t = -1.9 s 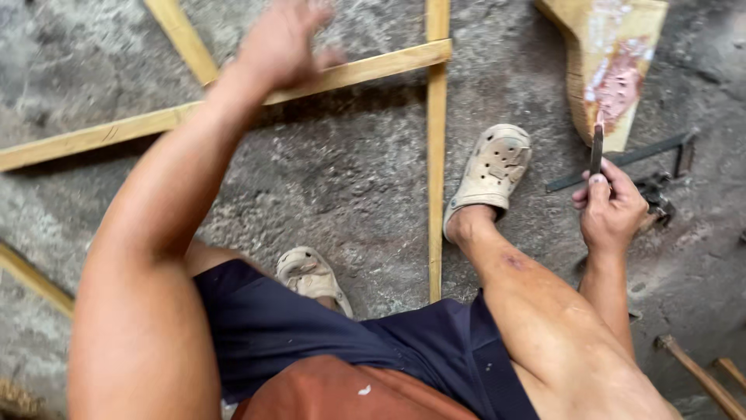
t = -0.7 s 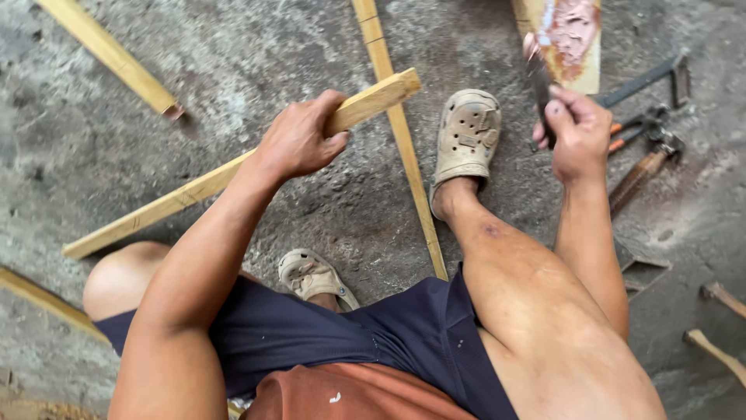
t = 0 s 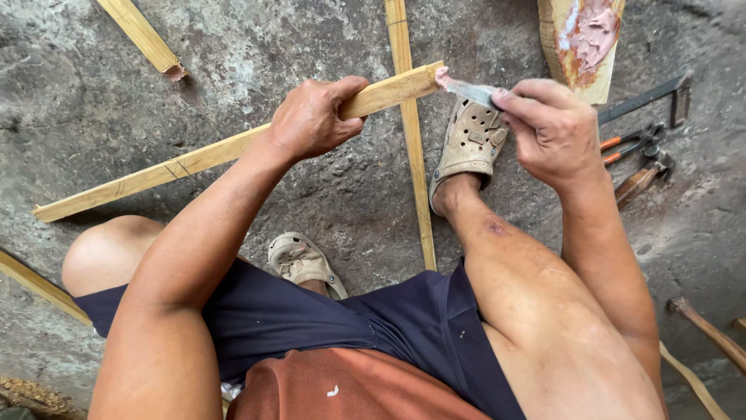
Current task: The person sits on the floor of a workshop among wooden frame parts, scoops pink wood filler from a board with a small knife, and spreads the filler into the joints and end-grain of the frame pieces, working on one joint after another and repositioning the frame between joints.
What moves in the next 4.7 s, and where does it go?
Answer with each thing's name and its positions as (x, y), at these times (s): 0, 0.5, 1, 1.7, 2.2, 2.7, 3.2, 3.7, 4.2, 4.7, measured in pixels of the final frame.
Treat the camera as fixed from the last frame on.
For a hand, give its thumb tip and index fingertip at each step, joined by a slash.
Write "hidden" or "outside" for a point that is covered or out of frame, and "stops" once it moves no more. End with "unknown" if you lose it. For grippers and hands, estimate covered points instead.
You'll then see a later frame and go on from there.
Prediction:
long wooden slat with tenon ends: (233, 147) (235, 151) (236, 149) (234, 149) (234, 153) (224, 133) (245, 149) (243, 151) (245, 152) (248, 145)
small putty knife: (484, 94) (491, 72) (493, 97) (490, 91) (482, 82) (499, 80) (483, 75) (495, 79) (488, 61) (493, 77)
left hand: (354, 116)/(367, 91) (359, 119)/(370, 99) (355, 115)/(370, 94) (352, 116)/(368, 92) (357, 117)/(371, 98) (349, 79)/(350, 53) (353, 104)/(362, 84) (355, 105)/(365, 85) (358, 109)/(368, 86) (358, 102)/(362, 78)
right hand: (510, 110)/(508, 98) (526, 89)/(514, 80) (525, 105)/(508, 97) (522, 104)/(508, 94) (514, 94)/(501, 87) (521, 96)/(509, 84) (506, 93)/(499, 76) (531, 93)/(516, 80) (536, 70)/(508, 61) (534, 88)/(510, 75)

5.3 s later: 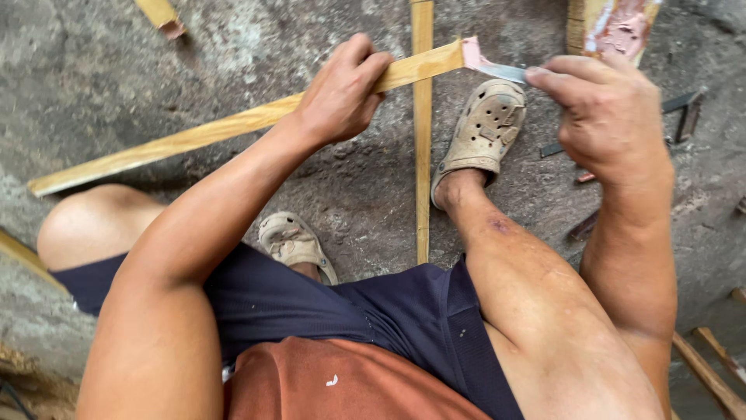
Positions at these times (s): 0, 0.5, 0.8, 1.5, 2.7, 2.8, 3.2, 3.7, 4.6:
long wooden slat with tenon ends: (251, 119) (269, 83) (264, 88) (260, 81) (283, 82) (283, 87) (287, 79) (290, 59) (308, 87)
small putty knife: (515, 75) (586, 88) (610, 95) (621, 100) (519, 65) (509, 69) (498, 88) (605, 97) (529, 55)
left hand: (376, 90)/(389, 59) (416, 17)/outside (344, 85)/(348, 26) (316, 79)/(299, 65) (317, 85)/(313, 70) (317, 85)/(313, 69) (325, 76)/(311, 61) (317, 59)/(312, 15) (339, 93)/(344, 61)
right hand: (572, 94)/(543, 78) (598, 114)/(593, 99) (607, 122)/(613, 103) (622, 118)/(631, 102) (516, 111)/(520, 79) (515, 110)/(518, 78) (522, 117)/(521, 94) (604, 115)/(611, 99) (527, 99)/(535, 69)

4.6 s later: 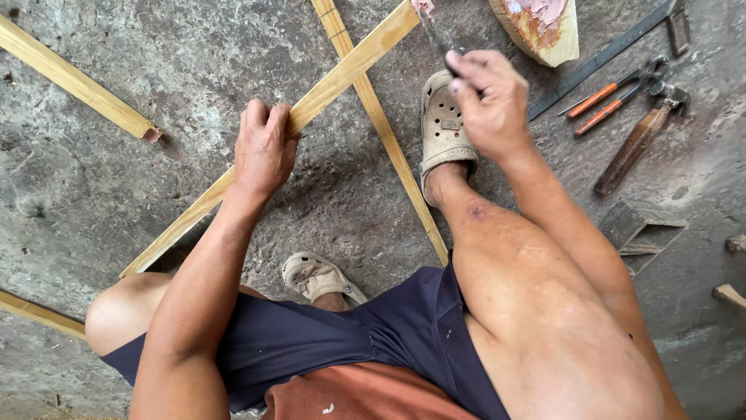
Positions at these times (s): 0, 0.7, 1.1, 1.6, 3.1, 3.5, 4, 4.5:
long wooden slat with tenon ends: (266, 142) (266, 139) (246, 139) (260, 142) (251, 112) (225, 126) (186, 146) (198, 170)
small putty knife: (441, 44) (453, 47) (532, 55) (447, 59) (504, 27) (497, 20) (423, 81) (410, 31)
left hand: (296, 137)/(287, 109) (295, 132)/(287, 107) (291, 125)/(285, 93) (303, 139)/(295, 107) (250, 131)/(228, 96) unknown
right hand: (458, 84)/(451, 55) (479, 79)/(469, 57) (540, 78)/(537, 61) (473, 89)/(461, 66) (505, 57)/(508, 31) (484, 64)/(487, 45) (426, 119)/(414, 105) (406, 90)/(395, 56)

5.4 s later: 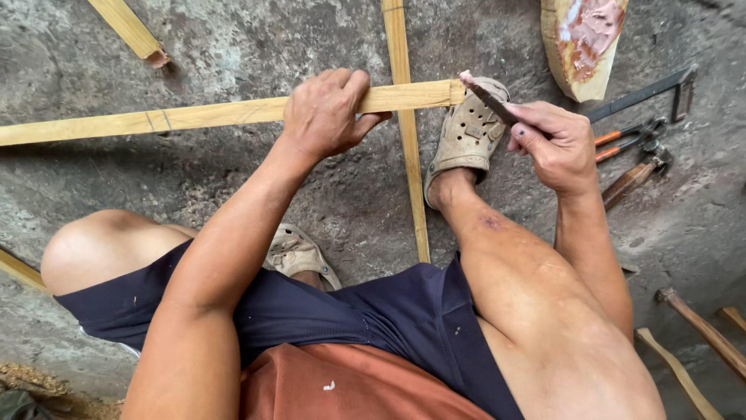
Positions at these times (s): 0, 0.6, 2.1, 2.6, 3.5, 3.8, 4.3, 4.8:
small putty knife: (495, 106) (497, 116) (494, 101) (518, 112) (501, 111) (507, 110) (500, 116) (506, 119)
left hand: (386, 113)/(356, 94) (387, 116)/(356, 98) (386, 120)/(358, 101) (385, 115)/(365, 80) (382, 98)/(351, 100) (381, 100)/(351, 102) (383, 102)/(355, 105) (380, 97)/(354, 101)
right hand: (518, 127)/(510, 107) (533, 133)/(525, 117) (545, 111)/(521, 102) (560, 128)/(539, 116) (541, 123)/(528, 114) (547, 128)/(530, 115) (544, 131)/(524, 119) (545, 137)/(531, 120)

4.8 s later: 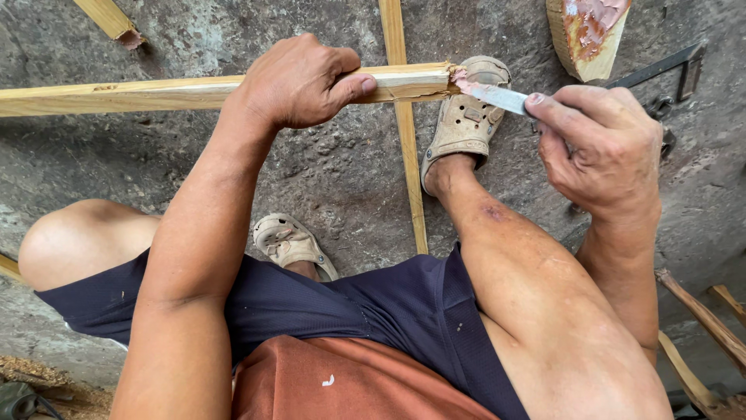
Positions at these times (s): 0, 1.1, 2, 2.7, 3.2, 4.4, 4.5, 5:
long wooden slat with tenon ends: (186, 94) (194, 97) (181, 96) (198, 92) (215, 106) (240, 103) (240, 99) (237, 92)
small putty knife: (509, 100) (483, 103) (506, 90) (512, 106) (605, 44) (475, 71) (469, 66) (465, 74)
left hand: (373, 78)/(346, 83) (372, 84)/(344, 97) (368, 86)/(346, 94) (368, 74)/(349, 85) (380, 63)/(348, 94) (379, 33)/(349, 64) (376, 32)/(347, 65) (375, 21)/(343, 44)
right hand: (551, 119)/(536, 102) (500, 121)/(501, 102) (544, 108)/(532, 94) (554, 120)/(547, 105) (610, 48)/(619, 24) (486, 111)/(487, 75) (483, 112)/(478, 78) (482, 121)/(476, 87)

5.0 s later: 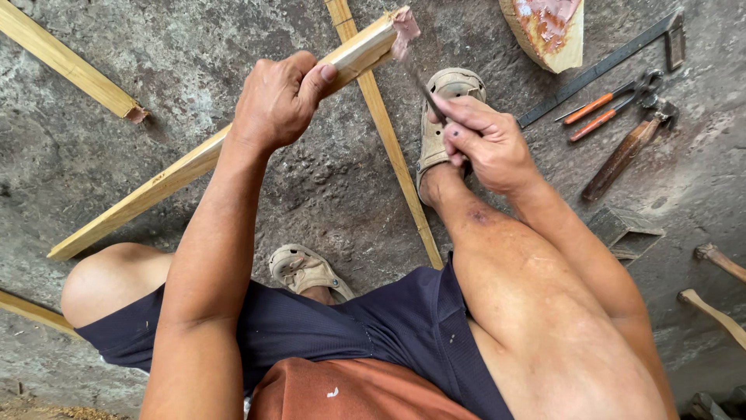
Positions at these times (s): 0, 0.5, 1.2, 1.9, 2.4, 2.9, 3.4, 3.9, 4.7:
long wooden slat with tenon ends: (221, 146) (234, 153) (236, 152) (235, 153) (234, 149) (235, 151) (239, 150) (230, 141) (201, 161)
small putty knife: (425, 91) (464, 75) (436, 73) (580, 42) (509, 58) (434, 78) (430, 70) (460, 63) (460, 38)
left hand: (332, 61)/(311, 86) (325, 96)/(321, 71) (330, 99)/(323, 70) (331, 91)/(324, 67) (328, 90)/(322, 66) (333, 91)/(324, 67) (336, 92)/(329, 66) (341, 66)/(329, 44) (257, 118)/(245, 98)
right hand: (450, 131)/(438, 101) (485, 116)/(476, 87) (450, 127)/(439, 93) (576, 63)/(580, 43) (517, 79)/(513, 59) (459, 123)/(450, 91) (455, 118)/(442, 87) (475, 93)/(464, 65) (474, 73)/(471, 35)

